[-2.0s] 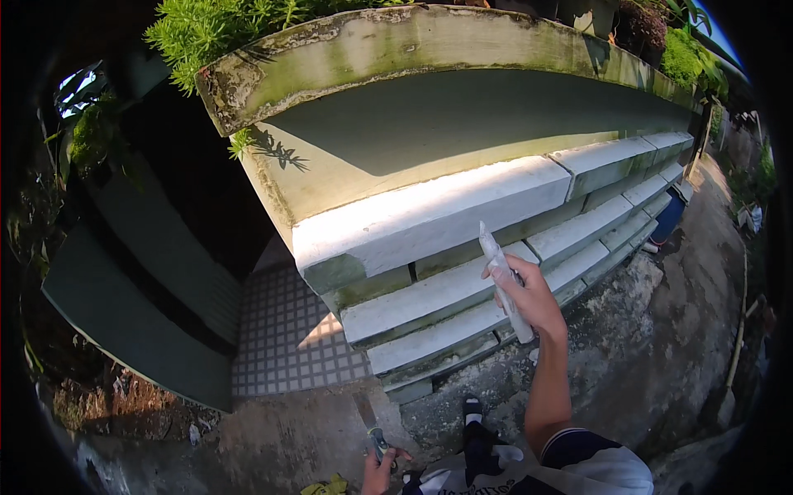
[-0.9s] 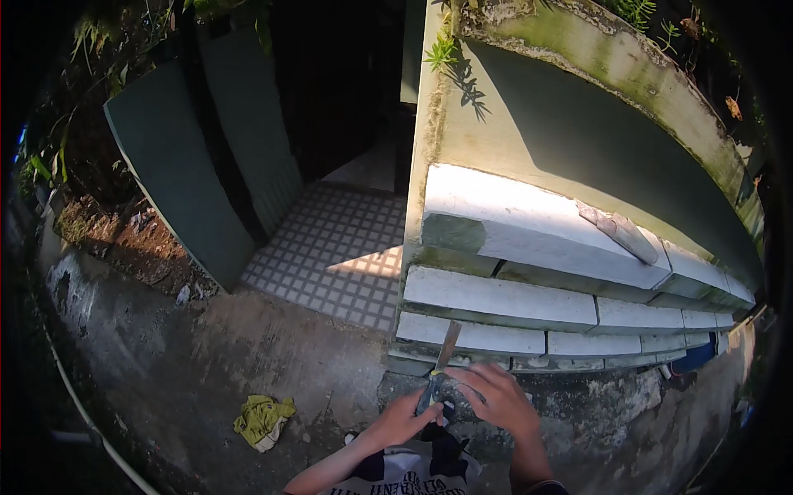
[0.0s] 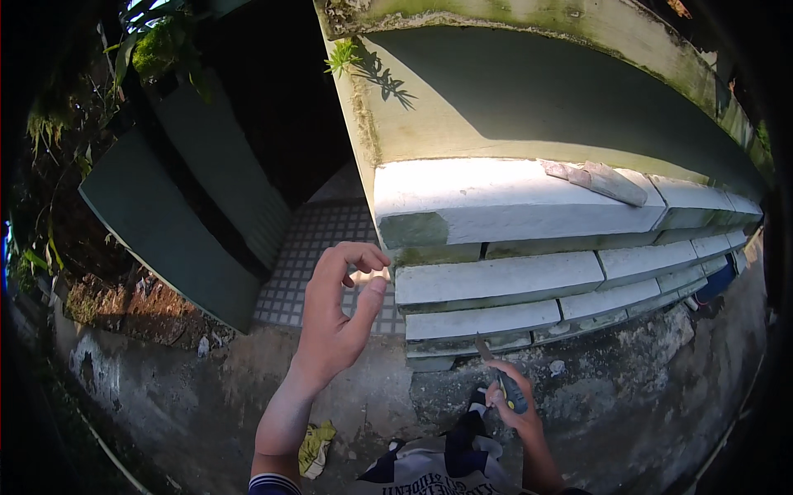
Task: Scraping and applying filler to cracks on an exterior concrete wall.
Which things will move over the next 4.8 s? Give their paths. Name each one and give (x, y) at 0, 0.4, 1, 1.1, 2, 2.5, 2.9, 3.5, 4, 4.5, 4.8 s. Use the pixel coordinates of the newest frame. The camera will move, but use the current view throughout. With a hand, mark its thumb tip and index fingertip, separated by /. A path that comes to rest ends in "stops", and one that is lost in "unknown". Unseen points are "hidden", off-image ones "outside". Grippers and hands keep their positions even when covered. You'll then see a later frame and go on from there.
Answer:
putty knife with gray-yellow handle: (501, 374) (487, 373) (501, 347) (502, 328) (514, 246) (509, 248) (507, 248) (476, 252) (512, 267) (495, 266) (509, 276)
left hand: (386, 288)/(384, 272) (387, 198)/(405, 188) (385, 197)/(407, 197) (385, 196)/(407, 194) (375, 200)/(401, 195) stops
right hand: (483, 391)/(488, 366) (489, 367)/(492, 367) (531, 335)/(538, 332) (532, 329)/(545, 329) (526, 270)/(500, 236) (543, 263)/(491, 237) (544, 266)/(489, 243) (508, 265)/(451, 248) (537, 288)/(485, 258) (521, 285)/(473, 257) (525, 294)/(481, 262)

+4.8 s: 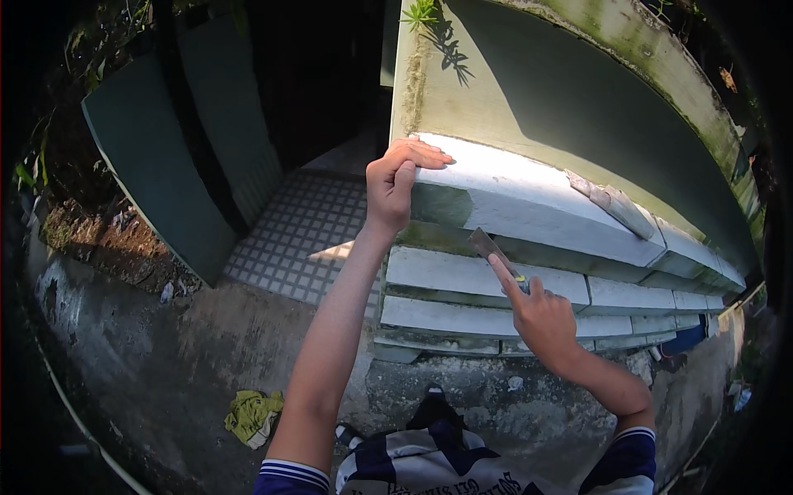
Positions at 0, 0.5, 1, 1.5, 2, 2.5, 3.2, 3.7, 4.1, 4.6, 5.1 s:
putty knife with gray-yellow handle: (514, 276) (522, 341) (535, 361) (566, 334) (580, 238) (529, 211) (542, 211) (548, 220) (553, 223) (545, 218) (537, 226)
left hand: (411, 162)/(438, 169) (426, 167)/(445, 173) (415, 165)/(434, 171) (422, 165)/(435, 173) (423, 171)/(424, 179) (425, 171)/(427, 178) (421, 170)/(428, 178) (415, 167)/(430, 177) (389, 171)/(429, 176) stops
right hand: (524, 298)/(492, 256) (513, 360)/(521, 320) (535, 383)/(550, 372) (580, 348)/(597, 327) (660, 264)/(609, 259) (566, 202)/(548, 213) (588, 198)/(570, 213) (589, 201)/(562, 238) (607, 220)/(574, 243) (577, 215)/(561, 223) (560, 227)/(557, 245)

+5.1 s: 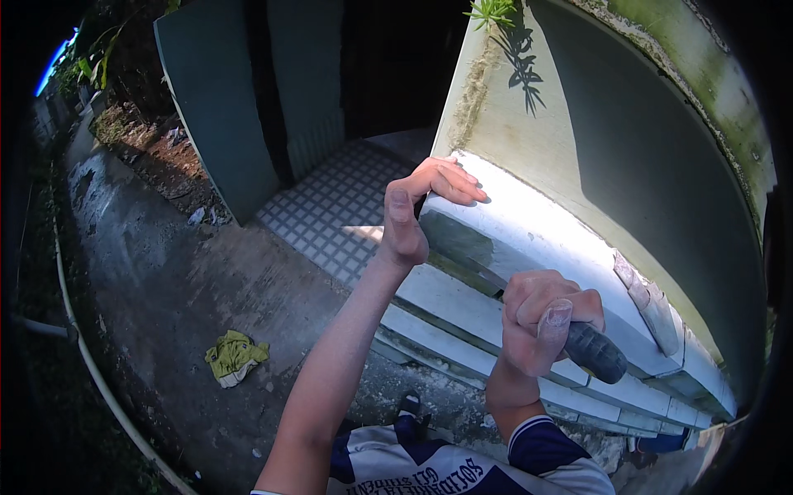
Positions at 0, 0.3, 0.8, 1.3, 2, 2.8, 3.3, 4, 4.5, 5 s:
putty knife with gray-yellow handle: (550, 322) (563, 328) (565, 321) (553, 319) (565, 321) (551, 324) (552, 307) (563, 317) (550, 295) (569, 309)
left hand: (404, 195)/(468, 208) (408, 192)/(467, 210) (409, 189)/(468, 207) (407, 190)/(464, 208) (407, 189)/(465, 207) (409, 189)/(468, 207) (406, 188)/(465, 205) (411, 190)/(468, 208) (410, 187)/(468, 206) (425, 189)/(469, 208)
right hand: (573, 339)/(563, 349) (603, 364)/(583, 346) (606, 343)/(586, 338) (578, 334)/(565, 324) (590, 328)/(577, 333) (540, 310)/(541, 315) (590, 342)/(570, 334) (586, 326)/(571, 329) (571, 307)/(555, 327) (579, 294)/(566, 309)

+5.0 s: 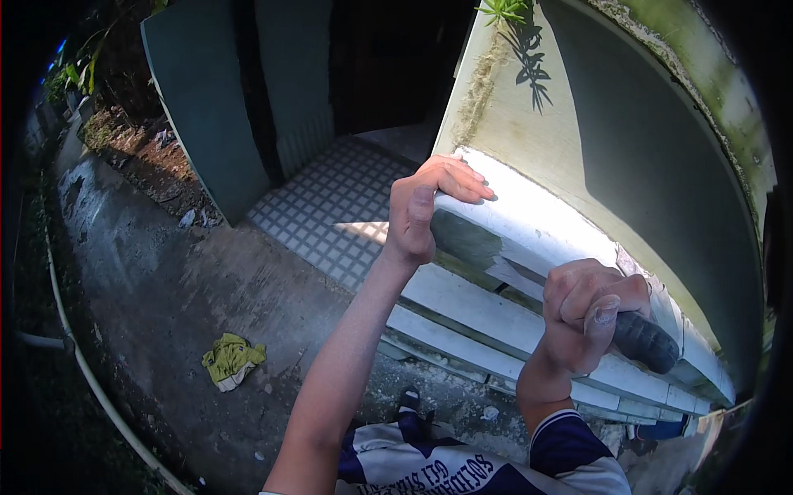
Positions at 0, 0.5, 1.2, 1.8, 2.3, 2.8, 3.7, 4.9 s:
putty knife with gray-yellow handle: (582, 306) (565, 306) (555, 322) (560, 328) (564, 314) (562, 312) (567, 326) (572, 335)
left hand: (432, 187)/(473, 205) (431, 185)/(473, 203) (428, 185)/(470, 205) (428, 187)/(470, 206) (429, 184)/(472, 205) (424, 183)/(470, 202) (413, 193)/(469, 206) (422, 191)/(472, 204)
right hand: (593, 292)/(578, 305) (567, 306)/(563, 310) (556, 334)/(554, 330) (559, 333)/(554, 335) (559, 316)/(558, 319) (547, 297)/(550, 314) (549, 317)/(551, 331) (560, 334)/(559, 338)

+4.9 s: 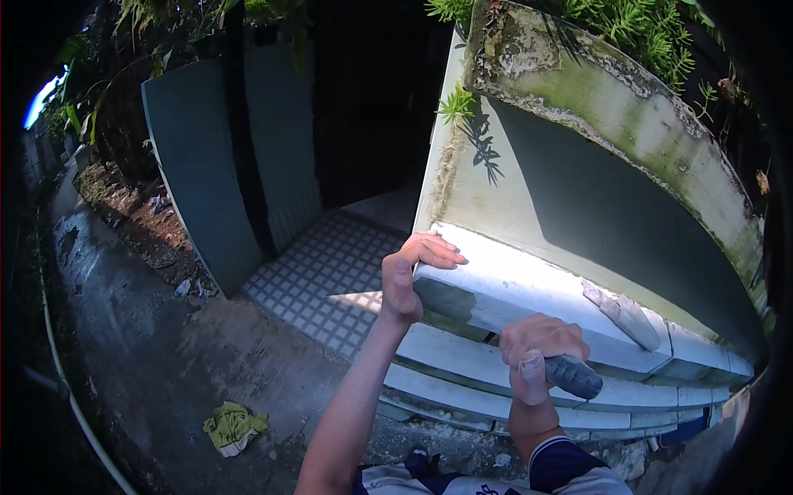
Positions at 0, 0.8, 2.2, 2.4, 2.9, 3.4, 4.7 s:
putty knife with gray-yellow handle: (539, 356) (526, 339) (512, 342) (527, 353) (531, 355) (538, 363) (439, 456)
right hand: (526, 356)/(531, 361) (506, 325)/(513, 338) (510, 335)/(513, 344) (520, 343)/(524, 355) (515, 346)/(521, 353) (533, 361)/(532, 366) (422, 453)/(437, 454)

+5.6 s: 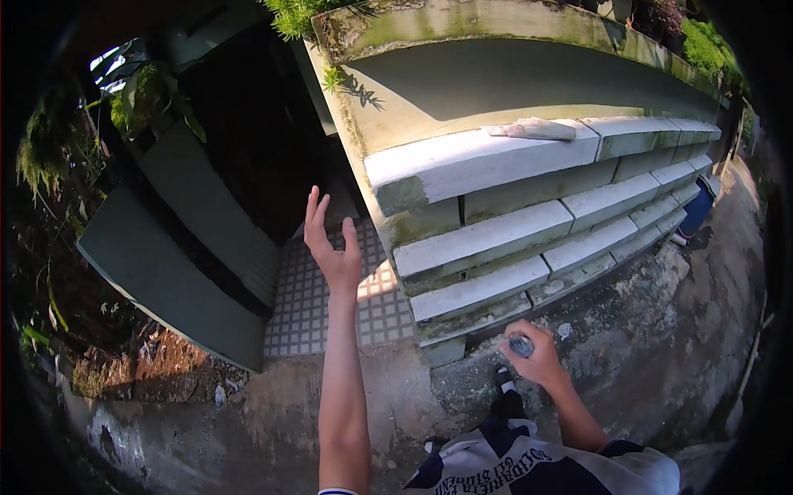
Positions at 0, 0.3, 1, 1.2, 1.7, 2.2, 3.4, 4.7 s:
putty knife with gray-yellow handle: (519, 346) (518, 366) (515, 367) (478, 367) (477, 180) (483, 162) (462, 209) (488, 200)
left hand: (347, 223)/(326, 197) (314, 208)/(293, 180) (354, 239)/(352, 206) (335, 211)/(323, 180) (356, 210)/(342, 183) (365, 201)/(350, 187) (384, 172)/(395, 168) (370, 180)/(391, 178)
right hand: (499, 349)/(509, 340) (490, 372)/(501, 353) (520, 348)/(521, 346) (478, 346)/(484, 343) (489, 145)/(489, 156) (522, 125)/(510, 147) (454, 225)/(460, 215) (539, 185)/(523, 196)

